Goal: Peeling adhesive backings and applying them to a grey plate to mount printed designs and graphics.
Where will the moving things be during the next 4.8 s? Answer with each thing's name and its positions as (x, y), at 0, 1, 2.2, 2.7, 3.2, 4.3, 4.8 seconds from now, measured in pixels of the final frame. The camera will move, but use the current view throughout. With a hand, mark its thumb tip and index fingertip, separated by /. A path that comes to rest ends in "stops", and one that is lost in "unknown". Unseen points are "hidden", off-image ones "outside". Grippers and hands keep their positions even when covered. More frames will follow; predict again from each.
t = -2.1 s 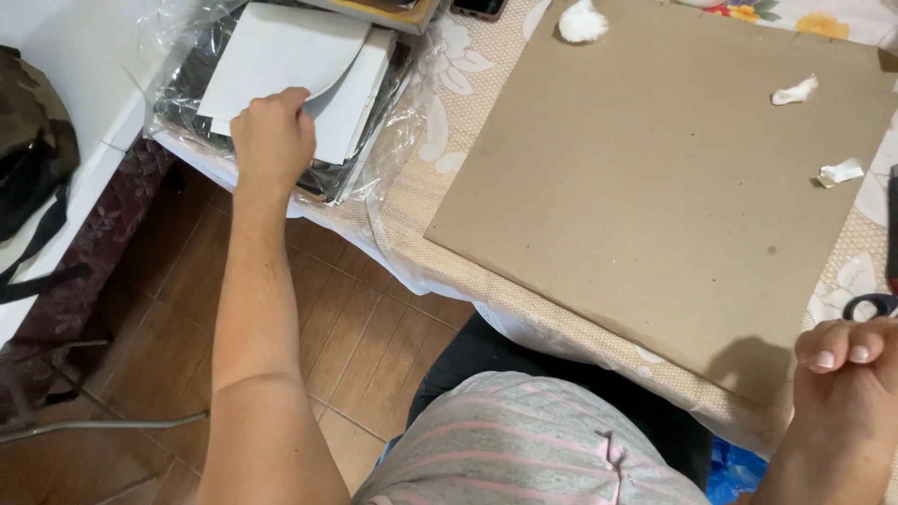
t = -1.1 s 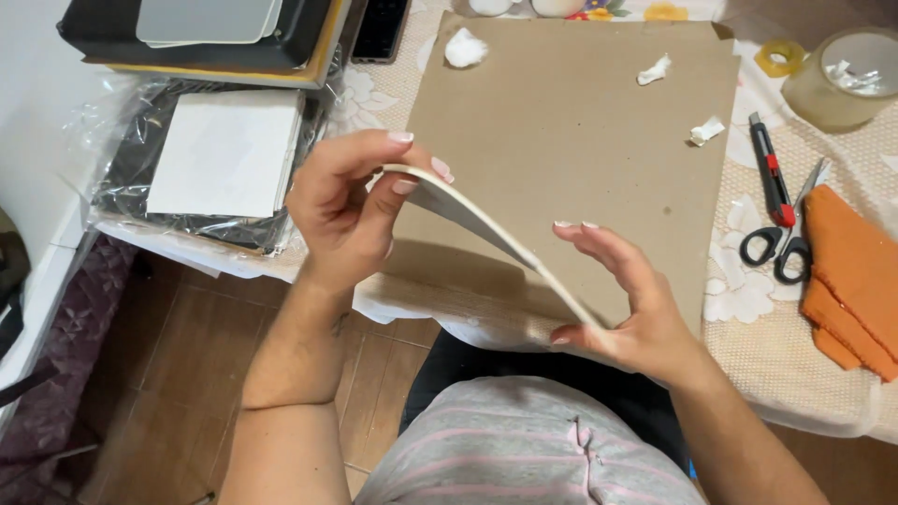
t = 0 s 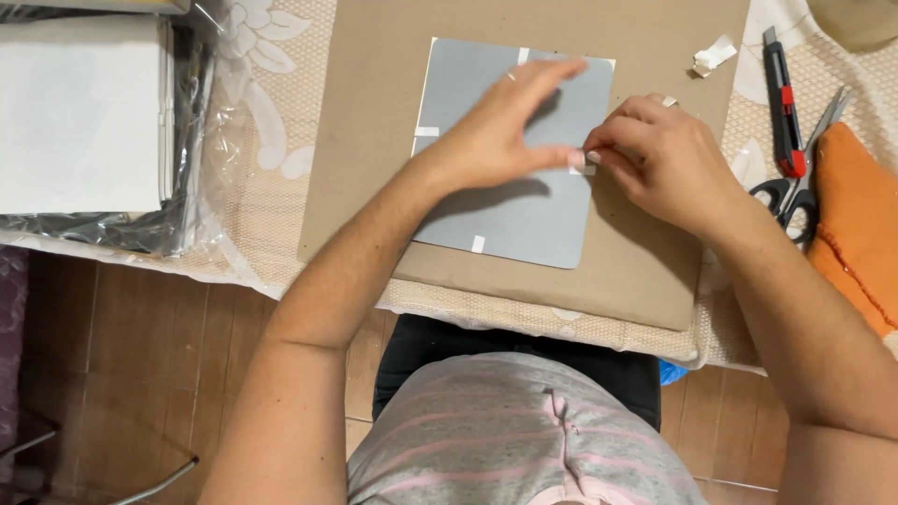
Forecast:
left hand: (582, 164)/(586, 65) (561, 239)/(590, 93) (567, 237)/(587, 85) stops
right hand: (600, 154)/(593, 150) (588, 166)/(583, 153) (579, 171)/(593, 128) (579, 171)/(589, 131) (582, 168)/(591, 128) (579, 180)/(590, 133) (582, 171)/(580, 158)

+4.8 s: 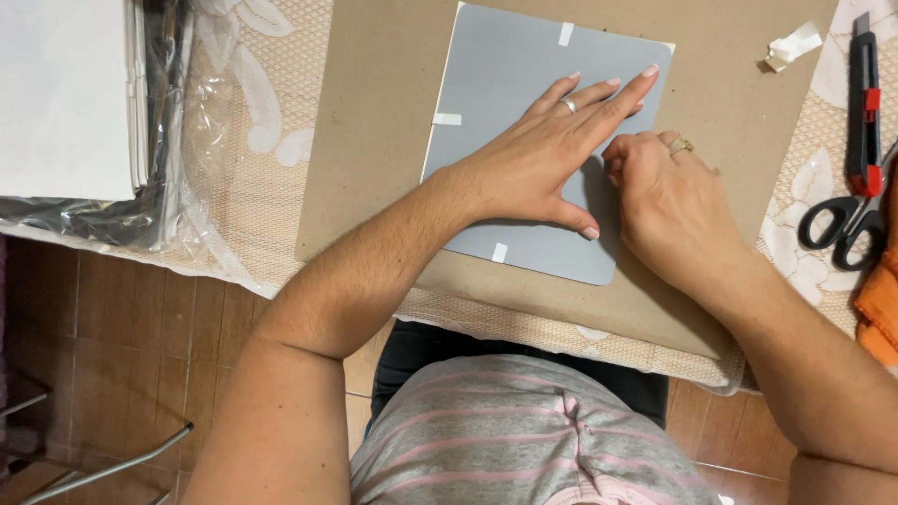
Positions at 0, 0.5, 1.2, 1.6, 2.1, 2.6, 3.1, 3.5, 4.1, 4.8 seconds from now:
left hand: (599, 249)/(647, 77) (606, 156)/(593, 177) (609, 157)/(610, 158) (609, 177)/(604, 173) (606, 184)/(602, 188) (611, 162)/(611, 166) (603, 186)/(606, 180) (601, 162)/(613, 162) (593, 245)/(644, 93) (585, 243)/(630, 91)
right hand: (625, 179)/(625, 164) (696, 124)/(702, 99) (639, 277)/(597, 241) (629, 275)/(589, 235) (625, 277)/(640, 267) (662, 173)/(658, 161) (665, 152)/(646, 117) (657, 159)/(660, 98) (603, 199)/(616, 183) (630, 183)/(632, 186)

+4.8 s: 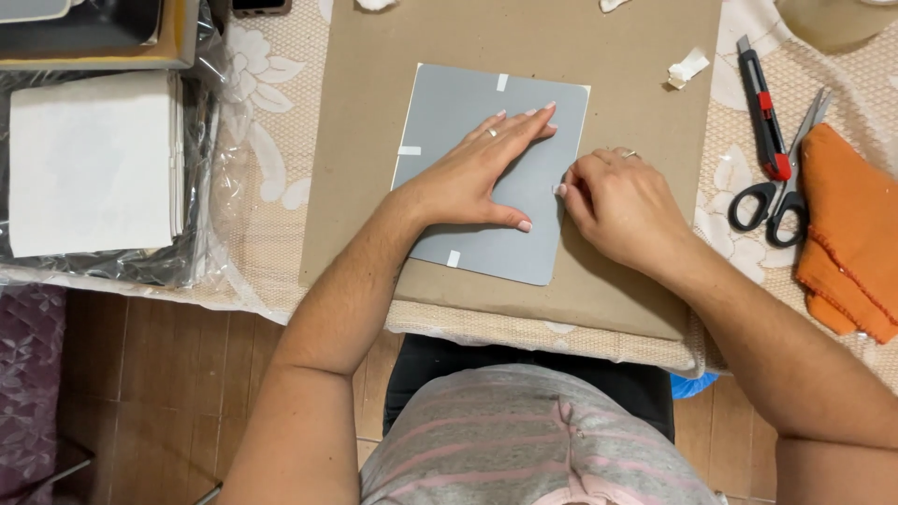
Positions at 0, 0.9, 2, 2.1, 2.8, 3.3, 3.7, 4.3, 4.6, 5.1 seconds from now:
left hand: (536, 240)/(549, 113) (533, 239)/(545, 110) (441, 257)/(441, 256) (442, 257)/(443, 255) (436, 240)/(447, 237) (443, 236)/(447, 237) (438, 246)/(440, 247) (451, 234)/(448, 234) (448, 240)/(445, 247) (449, 283)/(446, 281)
right hand: (571, 187)/(576, 191) (561, 187)/(571, 192) (489, 280)/(478, 264) (494, 281)/(479, 264) (500, 259)/(487, 240) (499, 257)/(488, 238) (502, 257)/(485, 222) (500, 259)/(486, 219) (501, 257)/(486, 214) (501, 256)/(484, 211)

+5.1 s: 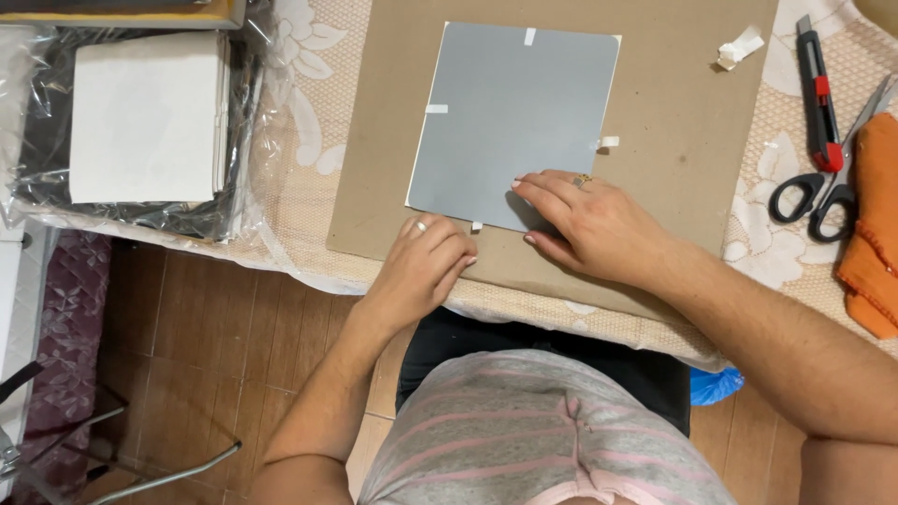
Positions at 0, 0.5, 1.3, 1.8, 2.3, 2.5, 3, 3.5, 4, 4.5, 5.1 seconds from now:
left hand: (475, 258)/(472, 256) (432, 123)/(437, 128) (423, 112)/(430, 117) (420, 109)/(434, 120) (419, 113)/(436, 120) (429, 114)/(442, 123) (422, 109)/(436, 112) (429, 99)/(436, 103) (449, 102)/(448, 107) (420, 83)/(428, 91) (438, 93)/(439, 99)

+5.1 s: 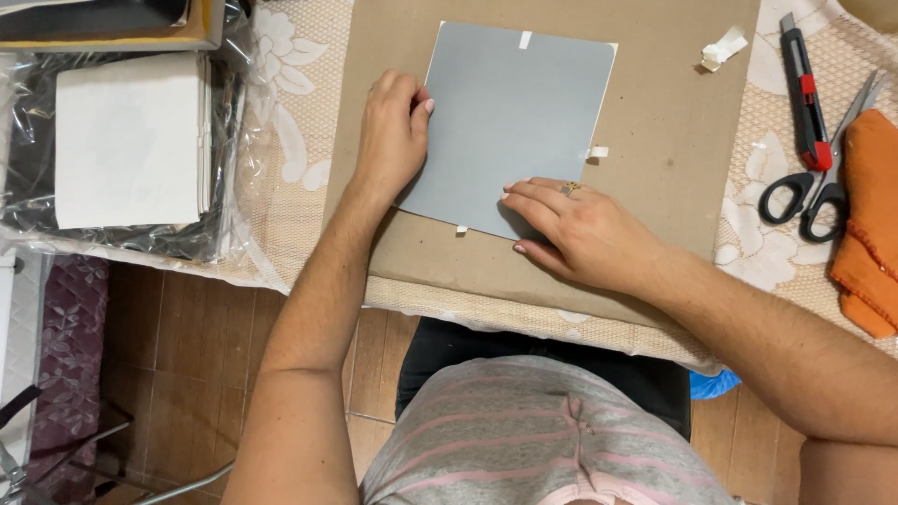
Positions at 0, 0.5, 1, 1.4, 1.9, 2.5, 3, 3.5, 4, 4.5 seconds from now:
grey rectangular plate: (505, 130) (505, 130) (494, 131) (489, 131) (475, 99) (559, 1) (707, 111) (499, 221) stops
white paper sheet with dog print: hidden hidden hidden hidden (473, 177) (455, 175) (310, 110) (489, 151) (527, 133) (537, 137)
left hand: (420, 102)/(421, 108) (389, 86)/(390, 94) (383, 188)/(425, 183) (457, 219)/(442, 197) (458, 226)/(447, 204) (414, 196)/(421, 198) (191, 37)/(182, 31) (571, 90)/(546, 76) (433, 158)/(410, 16) (435, 191)/(422, 61)
right hand: (517, 245)/(507, 199) (514, 248)/(507, 195) (522, 232)/(515, 217) (520, 240)/(510, 223) (550, 144)/(546, 140) outside outside (648, 114)/(636, 89) (623, 133)/(612, 135) (619, 144)/(664, 90)

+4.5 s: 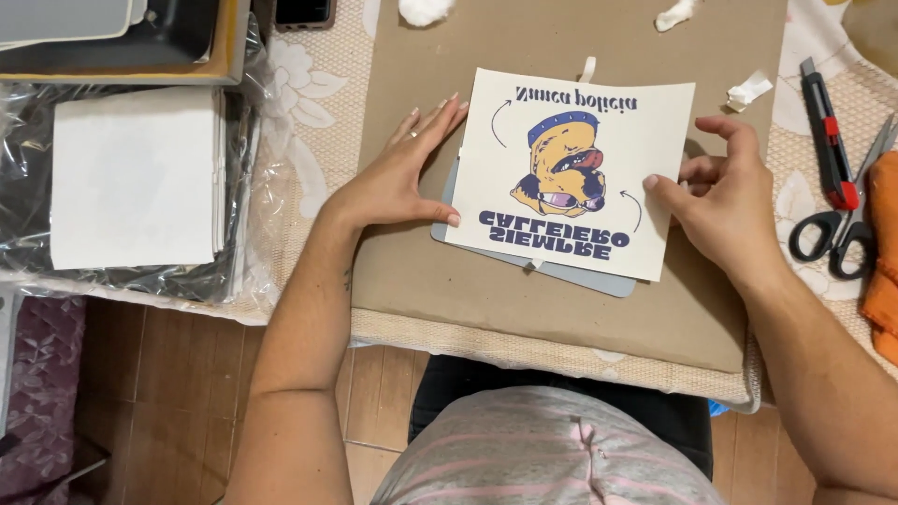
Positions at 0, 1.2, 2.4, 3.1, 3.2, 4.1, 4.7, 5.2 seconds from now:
white paper sheet with dog print: (567, 171) (656, 119) (590, 156) outside outside (555, 174) (557, 171) (548, 168)
left hand: (466, 227)/(454, 98) (459, 200)/(464, 109) (524, 225)/(576, 215) (702, 50)/outside (679, 65)/(710, 2) (620, 231)/(577, 177) (615, 222)/(575, 169) (505, 213)/(493, 180)
right hand: (653, 180)/(697, 128) (748, 150)/(778, 105) (770, 104)/(764, 100) (727, 151)/(757, 148) (685, 171)/(739, 141) (642, 220)/(651, 219) (650, 208)/(661, 211) (659, 200)/(666, 203)

